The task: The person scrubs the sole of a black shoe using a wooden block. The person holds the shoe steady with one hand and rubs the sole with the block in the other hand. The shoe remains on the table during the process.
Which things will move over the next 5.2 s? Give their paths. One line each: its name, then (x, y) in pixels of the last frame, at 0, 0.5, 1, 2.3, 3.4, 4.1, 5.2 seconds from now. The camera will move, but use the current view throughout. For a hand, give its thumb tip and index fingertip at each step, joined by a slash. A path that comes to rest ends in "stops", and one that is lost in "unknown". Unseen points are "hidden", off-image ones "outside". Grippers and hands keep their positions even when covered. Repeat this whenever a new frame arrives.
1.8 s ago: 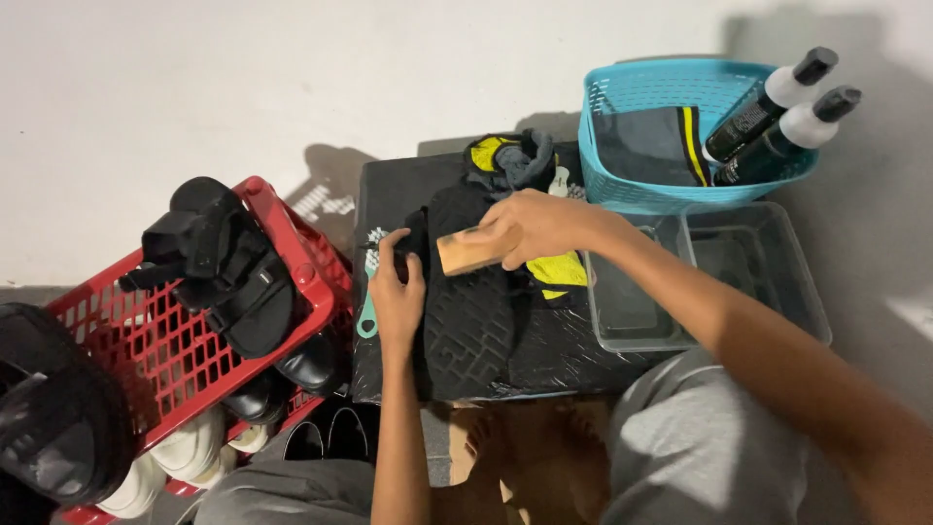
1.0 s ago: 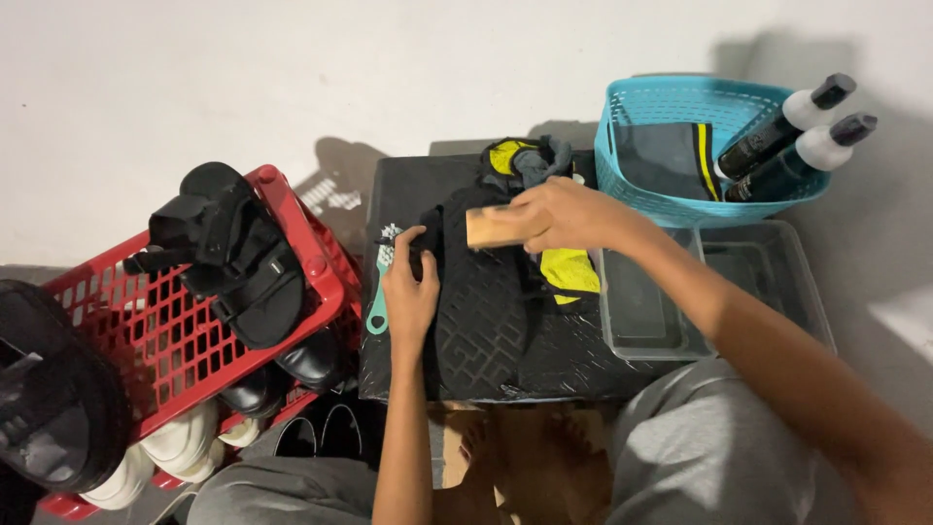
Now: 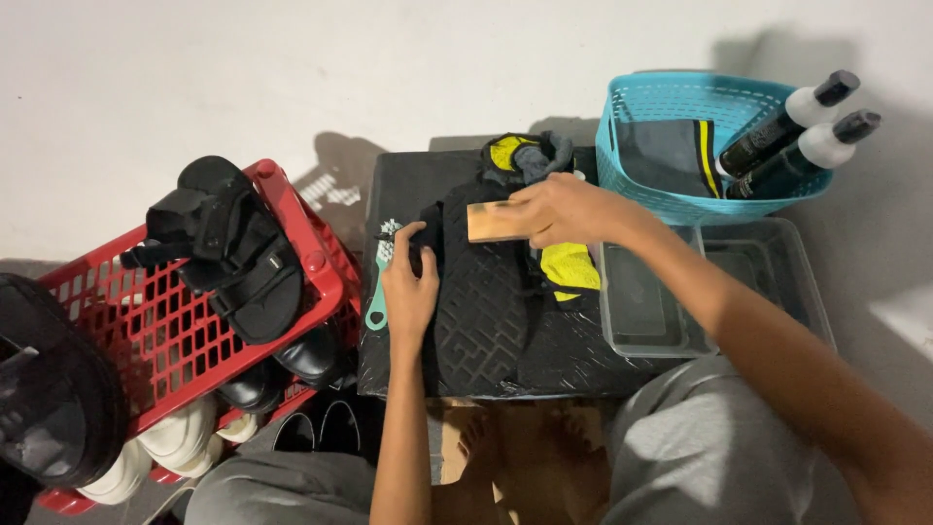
right hand: (523, 242)/(508, 210) (519, 238)/(505, 209) (515, 231)/(502, 204) (520, 224)/(505, 205) (507, 228)/(506, 201) (506, 226)/(510, 201) (523, 244)/(504, 202)

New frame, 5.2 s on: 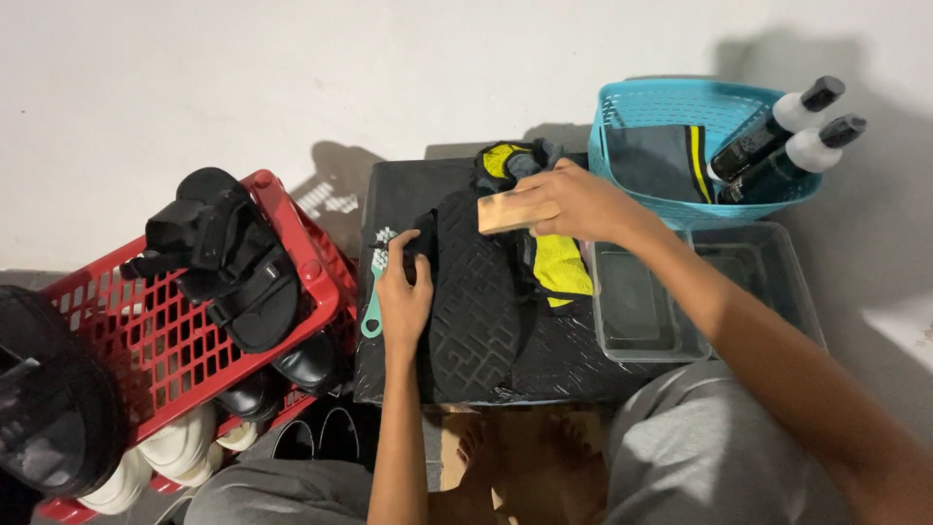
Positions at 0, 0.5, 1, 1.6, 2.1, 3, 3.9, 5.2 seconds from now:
wooden block brush: (513, 210) (510, 226) (503, 219) (502, 222) (501, 233) (497, 230) (500, 231) (487, 226)
right hand: (526, 243)/(506, 202) (525, 228)/(509, 204) (505, 236)/(498, 211) (514, 249)/(503, 208) (514, 271)/(498, 207) (507, 265)/(494, 201) (515, 265)/(494, 204) (490, 257)/(487, 205)

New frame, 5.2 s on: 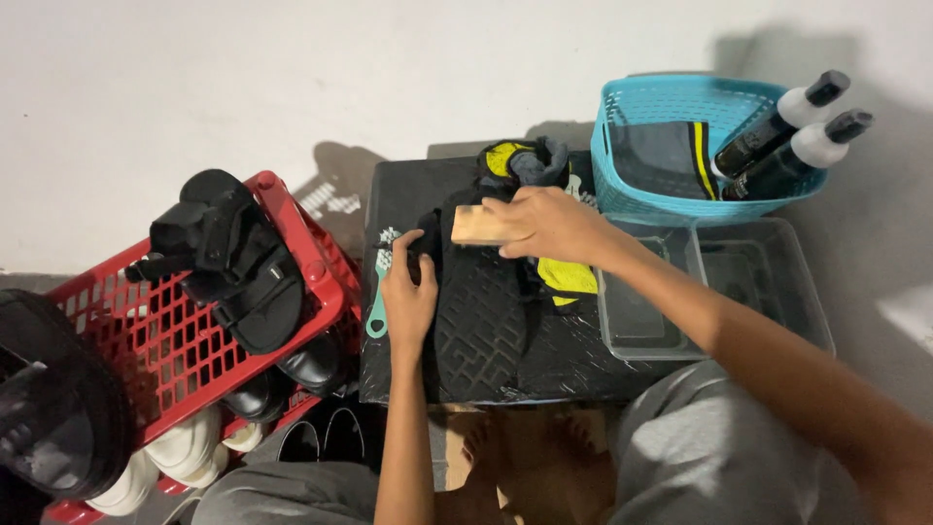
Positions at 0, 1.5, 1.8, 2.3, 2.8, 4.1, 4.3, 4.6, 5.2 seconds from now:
wooden block brush: (488, 226) (478, 231) (478, 227) (473, 246) (475, 226) (480, 234) (485, 216) (485, 221) (481, 235)
right hand: (493, 257)/(489, 205) (487, 263)/(481, 229) (486, 260)/(476, 220) (487, 277)/(482, 244) (481, 241)/(507, 236) (483, 260)/(499, 232) (486, 244)/(496, 213) (493, 247)/(496, 216) (486, 264)/(485, 220)

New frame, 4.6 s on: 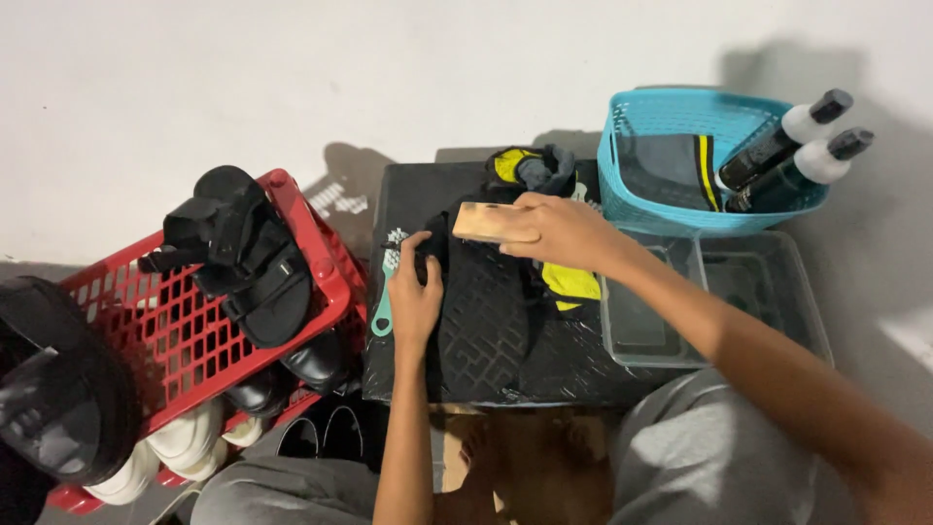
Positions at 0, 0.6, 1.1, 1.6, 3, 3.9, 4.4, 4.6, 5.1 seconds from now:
wooden block brush: (493, 223) (488, 236) (485, 243) (487, 220) (500, 224) (505, 236) (511, 233) (501, 237) (507, 251)
right hand: (500, 249)/(503, 219) (493, 265)/(492, 222) (492, 272)/(490, 233) (494, 252)/(494, 219) (514, 257)/(510, 229) (515, 265)/(509, 234) (520, 260)/(506, 223) (512, 264)/(498, 226) (517, 278)/(502, 235)

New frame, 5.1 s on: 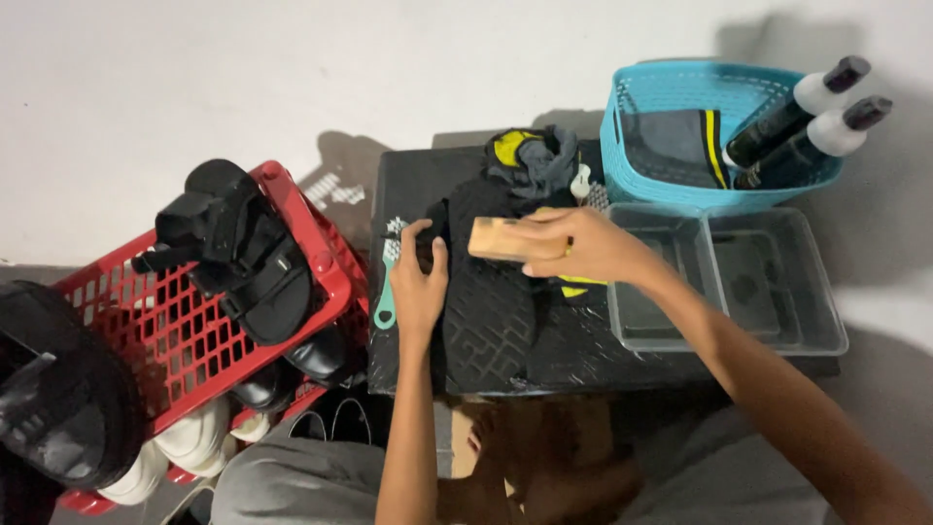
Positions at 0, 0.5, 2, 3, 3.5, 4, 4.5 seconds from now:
wooden block brush: (510, 241) (509, 228) (531, 231) (528, 236) (516, 250) (492, 252) (494, 231)
right hand: (522, 268)/(505, 224) (519, 257)/(505, 215) (540, 256)/(533, 225) (537, 262)/(530, 231) (524, 276)/(510, 235) (495, 278)/(489, 239) (494, 259)/(493, 223)

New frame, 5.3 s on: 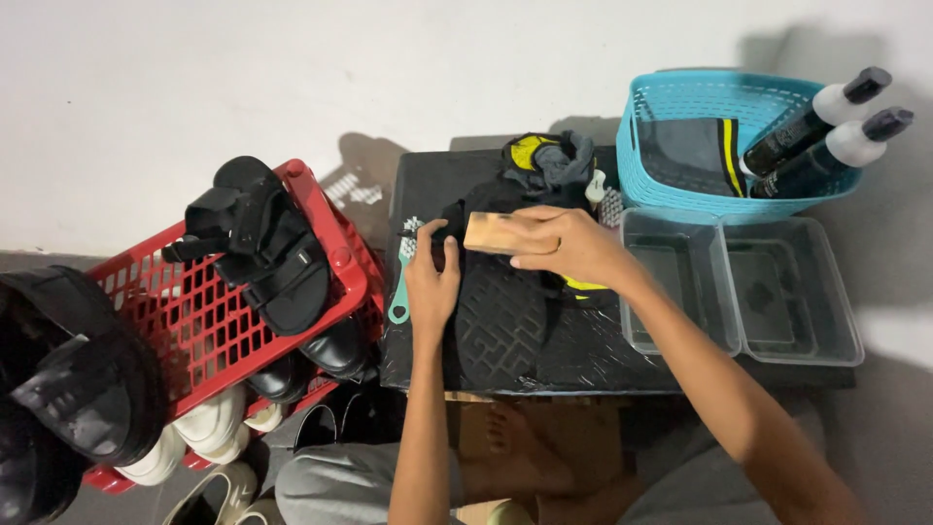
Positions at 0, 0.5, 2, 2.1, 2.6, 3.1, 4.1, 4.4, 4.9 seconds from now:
wooden block brush: (506, 235) (512, 235) (510, 232) (513, 230) (505, 229) (507, 234) (516, 225) stops
right hand: (510, 266)/(504, 233) (515, 272)/(507, 229) (519, 265)/(508, 229) (519, 259)/(510, 225) (506, 270)/(495, 230) (510, 266)/(505, 225) (521, 259)/(515, 221) stops

